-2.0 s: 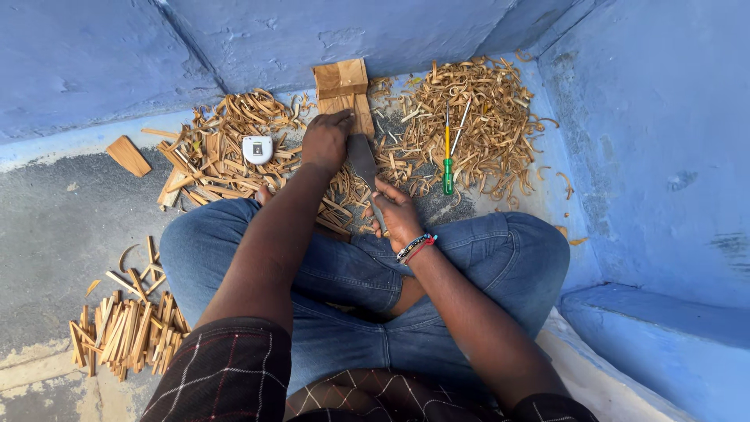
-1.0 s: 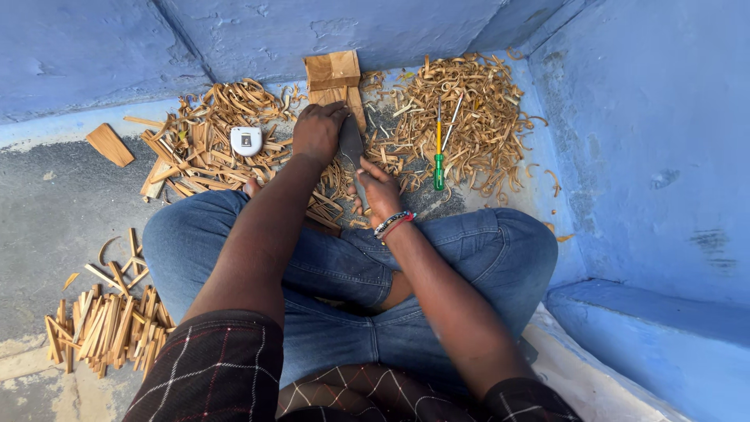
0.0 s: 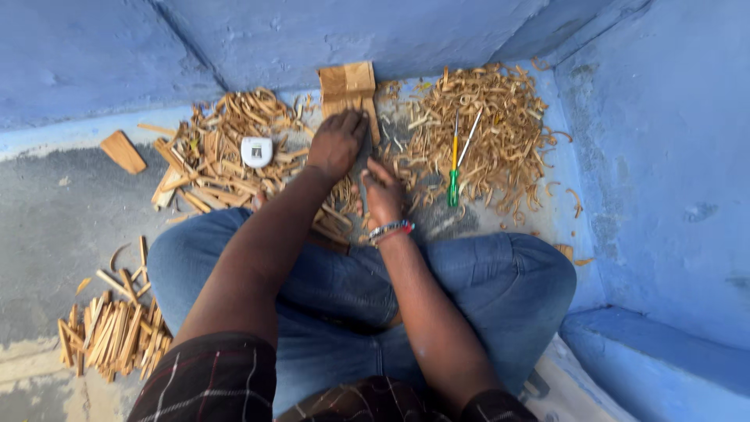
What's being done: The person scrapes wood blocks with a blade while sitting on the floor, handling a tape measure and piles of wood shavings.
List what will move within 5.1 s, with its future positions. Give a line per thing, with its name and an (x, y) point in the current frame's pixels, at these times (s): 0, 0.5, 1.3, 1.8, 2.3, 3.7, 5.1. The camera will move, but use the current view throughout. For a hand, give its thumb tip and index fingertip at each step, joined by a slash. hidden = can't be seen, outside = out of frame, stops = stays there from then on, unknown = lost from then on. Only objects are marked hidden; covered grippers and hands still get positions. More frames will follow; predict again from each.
wide flat chisel with grey handle: (364, 158) (367, 155) (423, 114) (392, 136) (387, 155) (372, 189) (365, 156)
left hand: (355, 136)/(364, 113) (366, 149)/(368, 126) (341, 127)/(343, 89) (356, 134)/(359, 128) (353, 137)/(355, 130) (347, 139)/(357, 123) (358, 138)/(359, 107)
right hand: (364, 170)/(367, 157) (371, 169)/(368, 157) (419, 140)/(427, 118) (393, 159)/(394, 143) (388, 171)/(388, 159) (375, 203)/(376, 191) (370, 171)/(370, 161)

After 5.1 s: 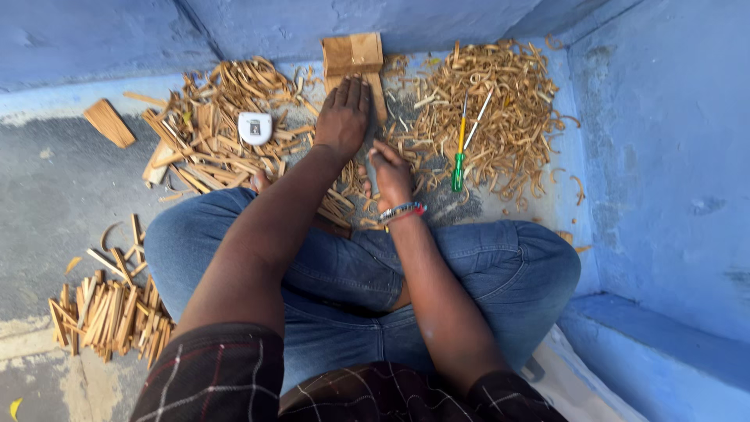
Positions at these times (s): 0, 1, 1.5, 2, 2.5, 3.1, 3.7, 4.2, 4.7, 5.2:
wide flat chisel with grey handle: (368, 138) (409, 121) (407, 131) (394, 154) (373, 174) (368, 153) (370, 146) (366, 138) (363, 127) (388, 118)
left hand: (361, 119)/(363, 86) (350, 126)/(339, 74) (351, 117)/(356, 110) (358, 125)/(358, 105) (349, 117)/(356, 106) (348, 116)/(356, 99) (353, 111)/(356, 101) (358, 101)/(356, 92) (354, 115)/(360, 85) (361, 126)/(360, 65)
right hand: (373, 155)/(372, 144) (416, 138)/(405, 133) (407, 142)/(403, 143) (391, 169)/(394, 156) (377, 187)/(376, 174) (372, 168)/(372, 155) (370, 154)/(370, 142) (368, 145)/(368, 132) (367, 137)/(366, 125) (388, 136)/(389, 121)

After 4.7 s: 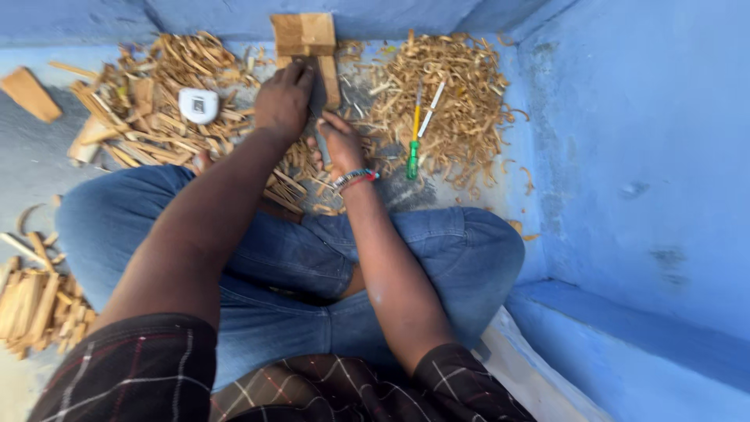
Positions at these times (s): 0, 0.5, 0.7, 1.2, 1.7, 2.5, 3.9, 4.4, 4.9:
wide flat chisel with grey handle: (316, 113) (337, 101) (375, 90) (353, 119) (341, 126) (333, 133) (328, 157) (327, 143) (323, 150)
left hand: (306, 99)/(312, 68) (314, 110)/(310, 46) (314, 106)/(322, 54) (307, 103)/(308, 92) (303, 103)/(310, 96) (309, 102)/(313, 91) (302, 103)/(306, 96) (308, 99)/(310, 93) (316, 116)/(316, 88)
right hand: (320, 123)/(321, 112) (337, 118)/(340, 104) (371, 106)/(376, 87) (351, 131)/(351, 122) (338, 138)/(338, 129) (330, 146)/(332, 134) (330, 168)/(334, 155) (328, 154)/(330, 141) (325, 159)/(327, 145)

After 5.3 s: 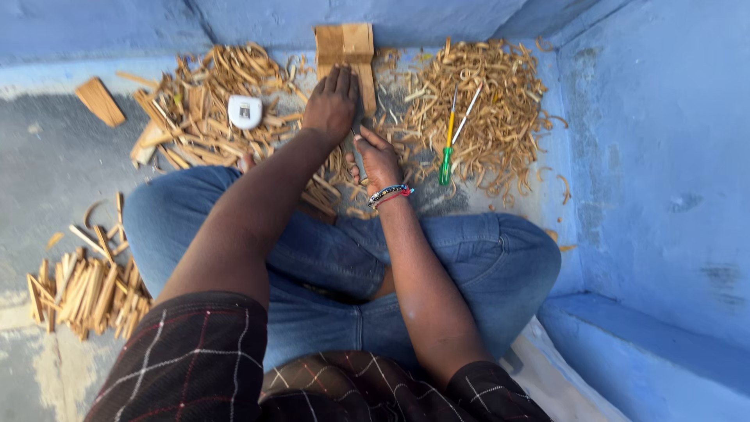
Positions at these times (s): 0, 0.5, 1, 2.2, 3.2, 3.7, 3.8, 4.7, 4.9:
wide flat chisel with grey handle: (356, 127) (353, 118) (416, 120) (373, 143) (357, 159) (359, 147) (358, 139) (355, 115) (352, 122)
left hand: (347, 101)/(349, 72) (351, 109)/(356, 87) (353, 145)/(345, 130) (335, 110)/(341, 104) (337, 113)/(345, 103) (344, 103)/(347, 93) (343, 103)/(346, 93) (347, 100)/(349, 81) (339, 112)/(336, 66)
right hand: (355, 139)/(358, 128) (353, 128)/(357, 117) (409, 131)/(408, 122) (368, 152)/(368, 142) (356, 170)/(357, 156) (358, 158)/(359, 146) (357, 147)/(360, 134) (352, 129)/(354, 120) (348, 125)/(346, 120)

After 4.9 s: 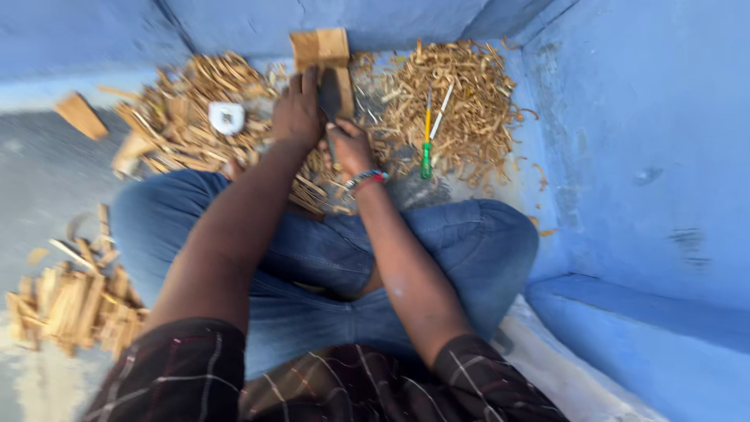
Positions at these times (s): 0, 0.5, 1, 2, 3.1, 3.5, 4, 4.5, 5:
wide flat chisel with grey handle: (330, 120) (409, 115) (358, 128) (343, 155) (333, 117) (379, 66) (371, 118) (366, 124) (364, 123)
left hand: (317, 110)/(311, 66) (324, 106)/(329, 105) (324, 103)/(327, 101) (320, 106)/(326, 95) (330, 121)/(324, 64) (329, 111)/(322, 69) (329, 108)/(332, 96) (333, 63)/(336, 56) (334, 47)/(337, 39)
right hand: (327, 122)/(325, 118) (402, 127)/(398, 120) (355, 139)/(349, 139) (340, 167)/(344, 154) (333, 129)/(333, 117) (375, 90)/(374, 78) (368, 128)/(366, 128) (360, 135)/(360, 132) (354, 134)/(357, 130)

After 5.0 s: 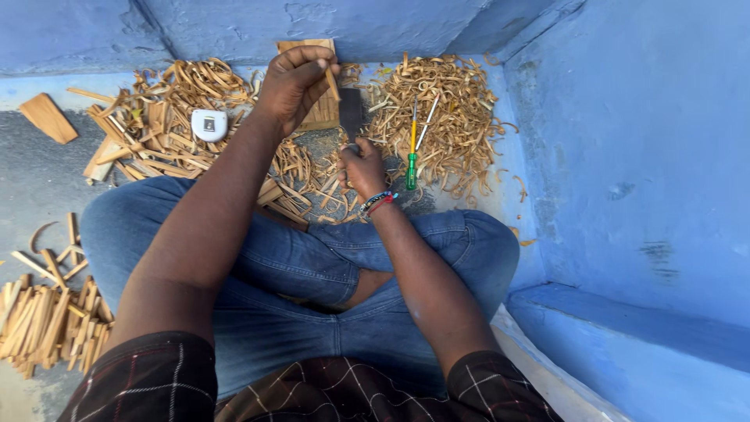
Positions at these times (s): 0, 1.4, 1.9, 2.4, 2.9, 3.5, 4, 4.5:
wide flat chisel with grey handle: (352, 137) (351, 138) (336, 151) (330, 167) (328, 156) (316, 127) (321, 126) (366, 134)
left hand: (323, 64)/(327, 56) (318, 142)/(314, 113) (316, 127)/(311, 96) (299, 120)/(311, 95) (303, 115)/(313, 96) (306, 117)/(312, 100) (283, 100)/(290, 74) (311, 91)/(305, 87)
right hand: (341, 148)/(344, 144) (339, 151)/(343, 146) (335, 166)/(332, 156) (334, 175)/(324, 177) (331, 163)/(323, 166) (317, 135)/(312, 137) (323, 137)/(314, 141) (365, 146)/(358, 144)

